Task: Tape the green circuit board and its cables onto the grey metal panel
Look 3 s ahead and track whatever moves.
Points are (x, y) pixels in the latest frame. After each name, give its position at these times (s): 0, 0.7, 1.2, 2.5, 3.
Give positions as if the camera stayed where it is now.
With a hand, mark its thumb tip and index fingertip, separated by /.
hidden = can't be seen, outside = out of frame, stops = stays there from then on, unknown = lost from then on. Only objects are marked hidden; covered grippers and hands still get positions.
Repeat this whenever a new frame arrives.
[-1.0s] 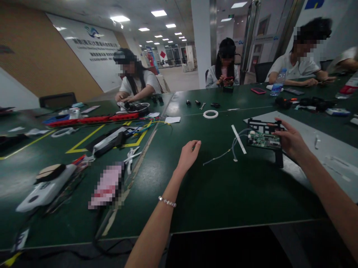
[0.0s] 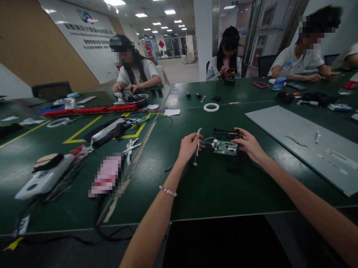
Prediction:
white tape strip: (199, 139) (194, 137) (196, 128) (187, 153) (190, 154)
white tape strip: (317, 137) (317, 137) (317, 137) (317, 137) (295, 123)
left hand: (199, 136)/(203, 138) (194, 132)/(198, 134) (197, 128)/(203, 127) (201, 138)/(204, 137) (201, 140)/(205, 139)
right hand: (235, 141)/(234, 129) (235, 139)/(238, 125) (200, 134)/(200, 138) (303, 141)/(308, 144) (288, 129)/(288, 131)

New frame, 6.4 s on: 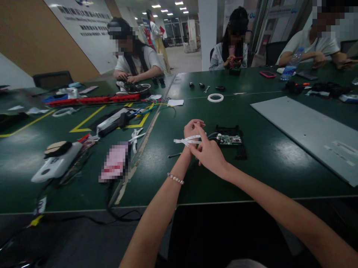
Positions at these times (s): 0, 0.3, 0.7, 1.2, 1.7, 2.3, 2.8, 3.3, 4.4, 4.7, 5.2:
green circuit board in black frame with cables: (229, 139) (229, 139) (229, 139) (232, 137) (232, 136) (228, 129) (222, 127) (223, 131) stops
grey metal panel: (309, 132) (309, 132) (312, 132) (312, 131) (294, 130) (275, 131) (257, 133) (245, 136) (218, 143) (222, 141) (222, 141)
white tape strip: (188, 141) (191, 140) (200, 143) (202, 145) (208, 142) (202, 140) (195, 139) (199, 141) (201, 144) stops
white tape strip: (192, 137) (192, 135) (199, 150) (202, 151) (206, 147) (201, 146) (196, 145) (199, 147) (200, 150) stops
white tape strip: (189, 146) (192, 150) (193, 154) (195, 154) (200, 150) (195, 149) (188, 147) (192, 150) stops
left hand: (200, 122)/(203, 124) (202, 124)/(204, 124) (219, 142)/(215, 124) (223, 146)/(220, 122) (226, 146)/(225, 123) (223, 140)/(217, 112) (216, 137)/(208, 110) (217, 141)/(211, 113) (220, 146)/(214, 120) stops
right hand: (192, 147)/(195, 124) (215, 145)/(216, 125) (284, 126)/(293, 118) (282, 130)/(287, 125) (267, 134)/(269, 124) (256, 139)/(254, 126) (246, 148)/(241, 130) (277, 128)/(281, 120) (238, 128)/(235, 117) (224, 139)/(221, 122) (228, 143)/(224, 123)

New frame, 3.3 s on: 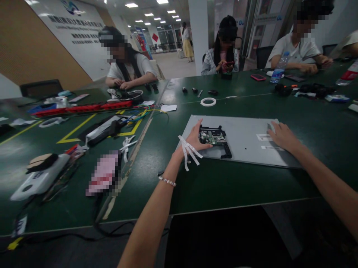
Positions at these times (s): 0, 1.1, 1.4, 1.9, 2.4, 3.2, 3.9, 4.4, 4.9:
grey metal panel: (238, 140) (209, 150) stops
white tape strip: (191, 147) (194, 150) (195, 150) (193, 150) (191, 149) (189, 154) (198, 154) (195, 153) (201, 156)
white tape strip: (191, 154) (193, 156) (194, 157) (193, 157) (190, 156) (193, 152) (196, 149) (210, 128) (198, 149)
white tape strip: (185, 157) (187, 159) (188, 159) (186, 159) (184, 158) (184, 160) (193, 162) (192, 161) (196, 164)
left hand: (210, 147)/(202, 119) (212, 152)/(206, 126) (214, 152)/(207, 126) (213, 150)/(206, 126) (210, 151)/(204, 125) (210, 145)/(205, 123) (207, 135)/(206, 121) (204, 134)/(203, 123) (211, 140)/(213, 129)
right hand: (268, 130)/(272, 122) (230, 132)/(227, 122) (216, 144)/(213, 127) (221, 148)/(216, 128) (221, 147)/(217, 127) (221, 140)/(217, 127) (206, 155)/(205, 149) (220, 134)/(219, 130) (207, 149)/(208, 145)

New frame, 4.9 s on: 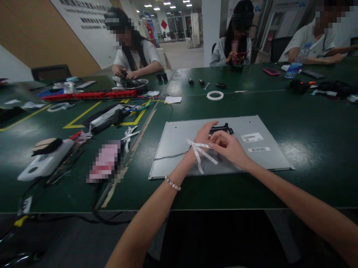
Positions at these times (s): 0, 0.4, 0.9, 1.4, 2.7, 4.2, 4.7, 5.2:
white tape strip: (204, 153) (207, 153) (201, 147) (215, 115) (228, 128) stops
white tape strip: (202, 145) (203, 146) (199, 139) (191, 134) (210, 137) stops
white tape strip: (198, 160) (201, 162) (196, 155) (188, 150) (203, 148) stops
left hand: (216, 136)/(219, 124) (216, 133)/(219, 124) (202, 127)/(203, 117) (197, 124)/(197, 119) (221, 123)/(224, 126) (221, 124)/(222, 124) (217, 120)/(219, 119) (220, 124)/(222, 125)
right hand: (211, 146)/(212, 141) (211, 144)/(213, 130) (208, 154)/(210, 154) (230, 129)/(230, 133) (235, 133)/(233, 133) unknown

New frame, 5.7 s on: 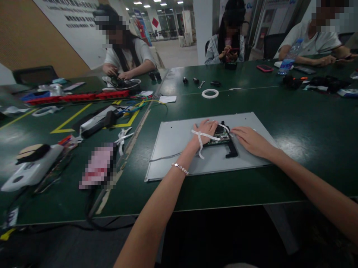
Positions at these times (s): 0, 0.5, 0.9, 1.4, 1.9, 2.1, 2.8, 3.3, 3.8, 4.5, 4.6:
white tape strip: (206, 136) (206, 136) (206, 134) (205, 134) (206, 134) (206, 134) (205, 134) (222, 127) (236, 141) stops
white tape strip: (201, 147) (201, 147) (201, 147) (199, 147) (200, 146) (200, 146) (201, 147) (198, 148) (201, 157) (203, 161) (203, 160)
left hand: (217, 123)/(220, 124) (217, 123)/(220, 124) (217, 123)/(219, 124) (214, 120)/(217, 124) (217, 122)/(219, 123) (217, 122)/(219, 123) (212, 120)/(216, 116) (206, 119)/(210, 113) (227, 140)/(236, 139) (226, 148)/(236, 147) (226, 148)/(236, 147)
right hand: (238, 138)/(230, 133) (237, 141)/(229, 136) (237, 143)/(229, 136) (241, 143)/(232, 139) (239, 144)/(229, 137) (239, 144)/(229, 136) (232, 131)/(225, 128) (235, 126)/(235, 122) (236, 140)/(237, 136) (238, 142)/(234, 131) (239, 142)/(235, 130)

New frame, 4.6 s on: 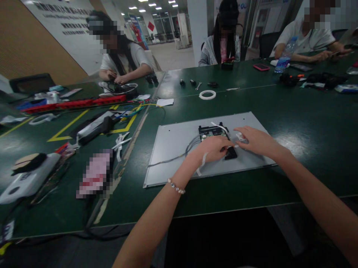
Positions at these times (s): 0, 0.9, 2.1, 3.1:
white tape strip: (202, 163) (193, 158) (197, 129) (194, 140)
left hand: (225, 149)/(235, 148) (222, 148)/(229, 142) (182, 126)/(185, 123) (183, 123)/(187, 121)
right hand: (238, 142)/(234, 130) (241, 140)/(237, 126) (204, 139)/(202, 137) (199, 143)/(193, 144)

